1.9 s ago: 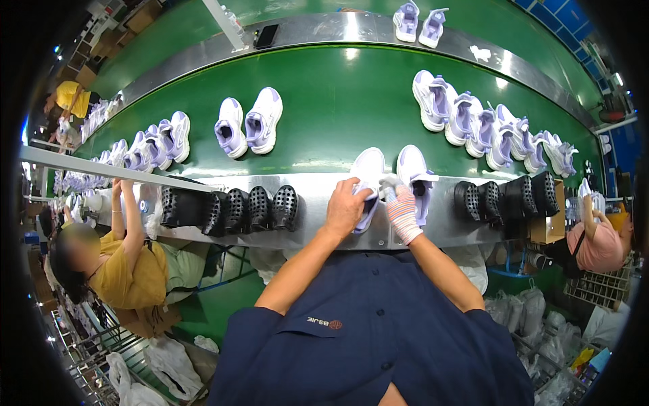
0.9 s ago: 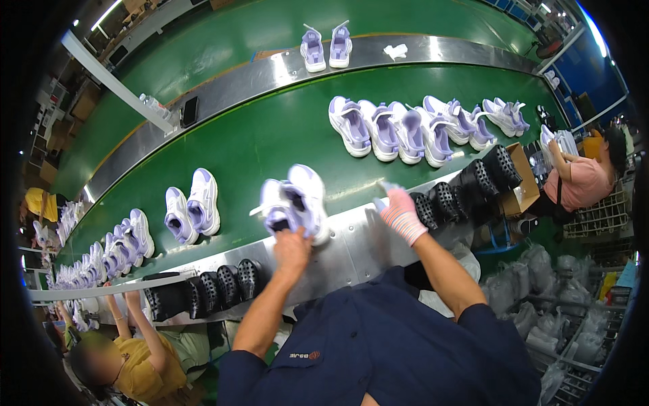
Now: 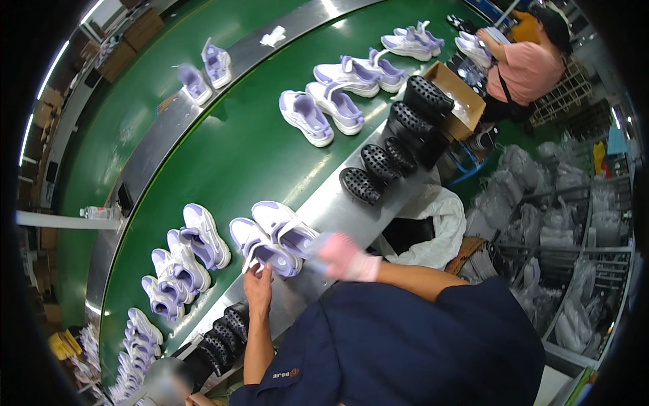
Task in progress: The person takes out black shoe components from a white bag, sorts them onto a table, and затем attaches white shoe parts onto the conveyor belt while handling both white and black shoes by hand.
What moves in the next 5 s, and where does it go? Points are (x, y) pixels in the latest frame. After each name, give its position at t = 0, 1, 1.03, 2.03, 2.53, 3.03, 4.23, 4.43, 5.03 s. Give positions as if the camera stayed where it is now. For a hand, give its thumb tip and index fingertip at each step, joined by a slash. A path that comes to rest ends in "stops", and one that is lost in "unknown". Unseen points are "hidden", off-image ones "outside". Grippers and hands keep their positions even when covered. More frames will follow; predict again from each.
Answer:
white and lilac sneaker: (287, 228) (287, 228) (287, 228) (289, 219) (312, 208) (317, 205) (332, 193) stops
black perforated shoe insert: hidden (404, 164) (404, 164) (329, 248) (319, 218) (319, 211) hidden hidden hidden
black perforated shoe insert: hidden hidden hidden hidden hidden hidden (245, 305) (254, 303) (267, 288)
left hand: (269, 265)/(252, 258) (338, 253)/(338, 247) (338, 253)/(337, 247) (299, 234)/(276, 218) (307, 221)/(289, 203) (306, 258)/(283, 249) (259, 325)/(247, 326) (260, 321)/(264, 314) (234, 351)/(223, 357)
right hand: (319, 258)/(316, 249) (410, 184)/(418, 174) (410, 185)/(418, 175) (337, 250)/(351, 246) (329, 226)/(336, 214) (327, 212)/(332, 205) (258, 313)/(260, 304) (260, 316)/(267, 312) (276, 288)/(288, 294)

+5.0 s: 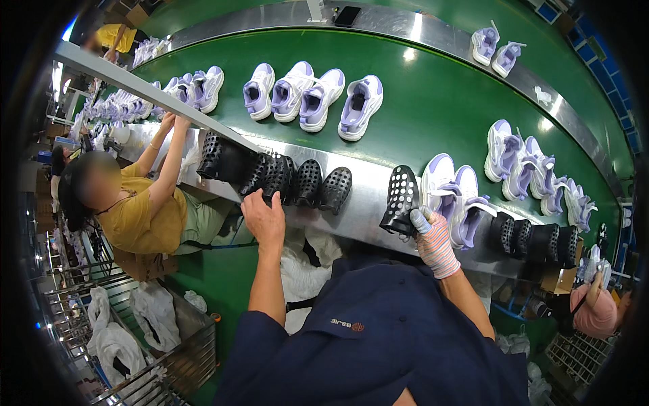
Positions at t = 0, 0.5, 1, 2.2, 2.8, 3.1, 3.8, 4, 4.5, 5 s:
white and lilac sneaker: (437, 186) (437, 186) (446, 186) (427, 183) (433, 188) (432, 188) (432, 194) (430, 193) (433, 212) (438, 229)
black perforated shoe insert: (402, 200) (399, 222) (447, 232) (430, 200) hidden hidden hidden hidden hidden hidden
left hand: (277, 197)/(260, 189) (405, 186)/(405, 184) (447, 203)/(444, 193) (425, 207)/(422, 178) (415, 200)/(417, 187) (426, 203)/(438, 187) (438, 213)/(441, 209) (437, 220)/(441, 215) (410, 229)/(407, 210) (399, 226)/(410, 201)
right hand: (413, 209)/(405, 222) (429, 232)/(428, 225) (449, 249)/(457, 256) (433, 204)/(442, 203) (431, 206)/(426, 190) (442, 206)/(449, 179) (453, 203)/(450, 198) (449, 202)/(447, 198) (451, 232)/(449, 227) (453, 263)/(450, 256)

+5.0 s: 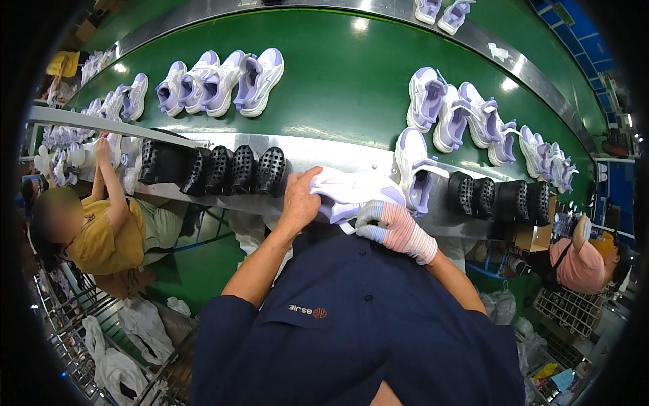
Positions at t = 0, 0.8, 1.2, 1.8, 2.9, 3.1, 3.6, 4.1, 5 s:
white and lilac sneaker: (357, 195) (355, 208) (349, 209) (341, 157) stops
white and lilac sneaker: (415, 170) (415, 170) (415, 170) (439, 176) (445, 175) (442, 175) (438, 175) (435, 177) (415, 176)
left hand: (311, 197)/(319, 169) (319, 195)/(342, 172) (318, 201)/(331, 178) (388, 195)/(389, 186) (407, 195)/(411, 190) (405, 200)/(408, 195) (403, 194)/(390, 191) (398, 186)/(391, 192) (395, 187)/(390, 194)
right hand: (363, 231)/(358, 223) (352, 204)/(357, 199) (359, 199)/(365, 192) (401, 196)/(413, 193) (398, 197)/(400, 202) (395, 197)/(399, 202) (396, 199)/(396, 200) (417, 172)/(415, 176) (409, 197)/(409, 201)

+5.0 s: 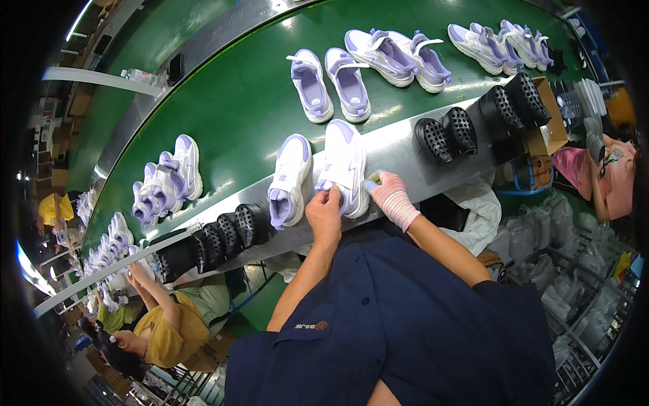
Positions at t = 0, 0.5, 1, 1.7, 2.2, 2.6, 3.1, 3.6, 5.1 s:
white and lilac sneaker: (290, 181) (290, 181) (298, 174) (285, 170) (214, 136) stops
white and lilac sneaker: (343, 168) (352, 162) (342, 168) (322, 168) (241, 121) stops
white and lilac sneaker: (311, 86) (311, 86) (311, 86) (311, 86) (311, 86) (323, 107) (314, 105) (290, 110) (290, 110)
white and lilac sneaker: (348, 85) (348, 85) (348, 85) (348, 85) (348, 85) (350, 94) (338, 88) (312, 88) (312, 88)
white and lilac sneaker: (380, 57) (380, 57) (380, 57) (373, 60) (424, 39) stops
white and lilac sneaker: (423, 61) (423, 61) (423, 61) (409, 55) (460, 63) stops
large white woven bag: (467, 213) (467, 213) (467, 213) (467, 213) (467, 213) (467, 213) (467, 213) (454, 209) (461, 202)
left hand: (336, 187)/(339, 194) (347, 184)/(346, 176) (301, 222)/(302, 205) (308, 211)/(313, 199) (289, 138)/(290, 110) (338, 141)/(344, 110) (338, 124)/(337, 104) (385, 206)/(407, 189) (434, 220)/(438, 203)
right hand: (360, 185)/(366, 187) (362, 190)/(374, 182) (358, 194)/(362, 186) (406, 82)/(406, 76) (386, 95)/(393, 95) (351, 130)/(350, 128) (425, 236)/(423, 234) (425, 220)/(427, 222) (476, 244)/(467, 230)

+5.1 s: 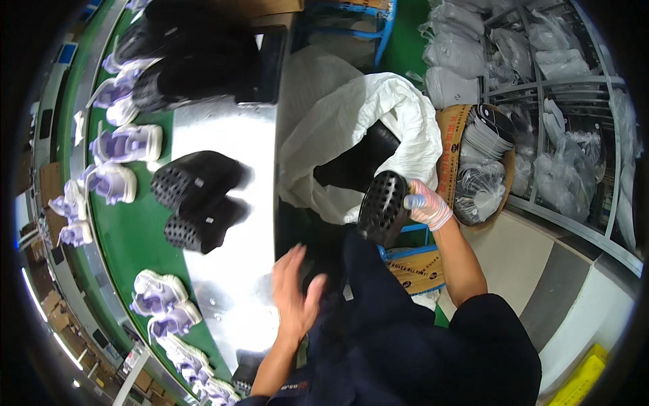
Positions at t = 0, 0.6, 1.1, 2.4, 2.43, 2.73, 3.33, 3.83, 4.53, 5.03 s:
stack of black shoe inserts: (383, 207) (352, 226) hidden (332, 181) (331, 181) (335, 181) (358, 187) (258, 277) (188, 129) (178, 113)
left hand: (317, 277)/(301, 251) (338, 243)/(329, 226) (339, 197)/(336, 197) (318, 182)/(315, 185) (316, 183)/(314, 186) (319, 182)/(314, 185) (325, 187)/(347, 171) (268, 317)/(240, 228) (160, 141)/(179, 127) (154, 165)/(151, 158)
right hand: (408, 200)/(382, 190) (370, 211)/(362, 204) (367, 153)/(380, 149) (321, 171)/(330, 158) (319, 170)/(327, 159) (339, 173)/(340, 165) (383, 183)/(349, 159) (308, 333)/(311, 226) (220, 160)/(208, 89) (240, 127)/(241, 85)

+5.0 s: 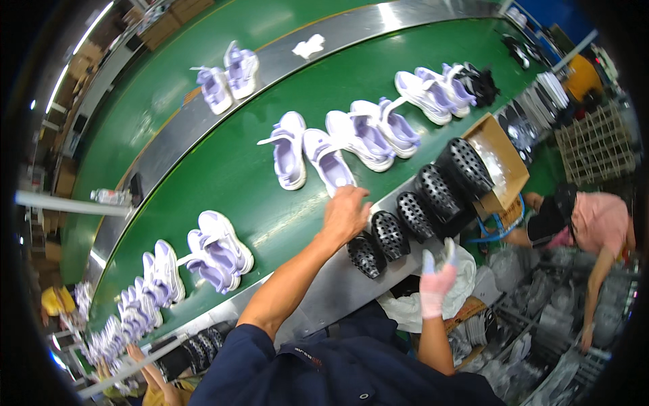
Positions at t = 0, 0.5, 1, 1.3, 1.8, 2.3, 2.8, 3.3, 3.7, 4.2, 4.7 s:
white and lilac sneaker: (211, 264) (203, 258) (213, 267) (246, 294) (228, 320) stops
white and lilac sneaker: (225, 242) (225, 242) (233, 250) (274, 271) (255, 280) (255, 280) (262, 277) (288, 274) (286, 268) (294, 274) (264, 300)
black perforated shoe insert: hidden hidden hidden hidden (425, 234) (302, 323) (305, 310) (303, 277) (308, 264) hidden hidden
left hand: (363, 203)/(360, 191) (243, 280)/(225, 267) (249, 276)/(241, 271) (291, 319)/(282, 300) (305, 327)/(294, 306) (282, 305)/(281, 286) (264, 279)/(254, 267) (290, 275)/(278, 258) (296, 301)/(269, 283) (264, 324)/(255, 316) (213, 366)/(199, 369)
right hand: (426, 255)/(446, 240) (330, 230)/(336, 212) (377, 259)/(384, 247) (428, 232)/(451, 214) (426, 248)/(434, 231) (308, 329)/(322, 331) (306, 317)/(325, 309) (314, 284)/(316, 270) (318, 270)/(318, 258) (320, 277)/(330, 261) (268, 340)/(267, 323)

